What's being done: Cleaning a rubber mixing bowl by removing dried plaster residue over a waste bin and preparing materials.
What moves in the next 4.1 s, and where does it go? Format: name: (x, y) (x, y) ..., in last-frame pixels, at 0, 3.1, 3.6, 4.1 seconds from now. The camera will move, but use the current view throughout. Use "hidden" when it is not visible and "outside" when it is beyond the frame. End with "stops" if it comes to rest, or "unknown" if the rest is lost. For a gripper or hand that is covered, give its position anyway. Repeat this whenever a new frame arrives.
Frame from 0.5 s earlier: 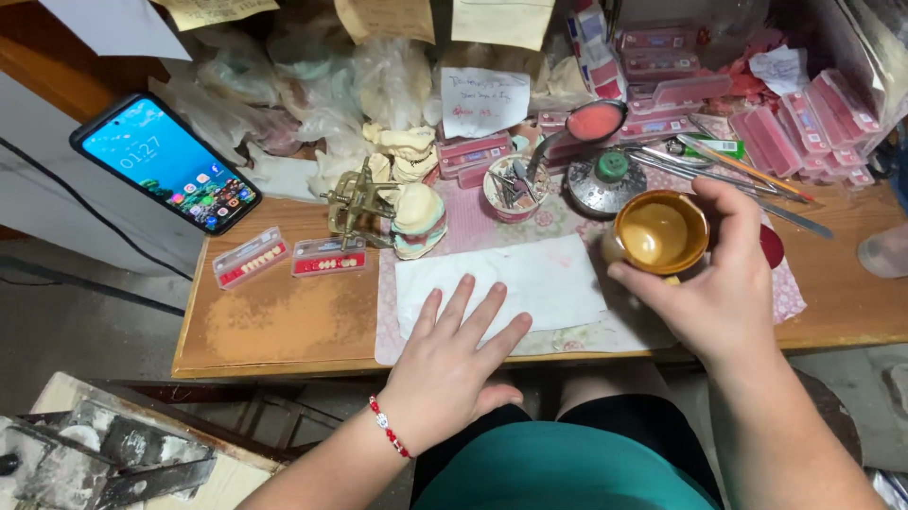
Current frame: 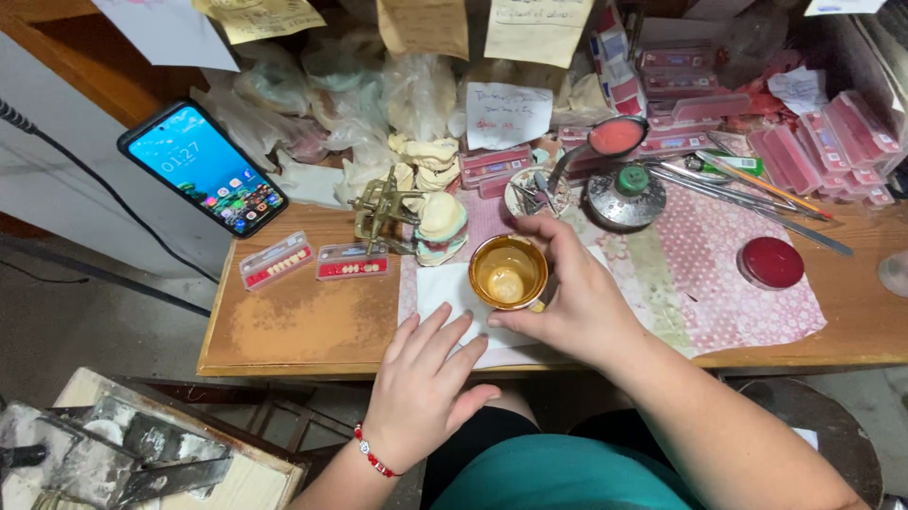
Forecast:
golden-brown ceramic cup: (508, 273) (492, 292) stops

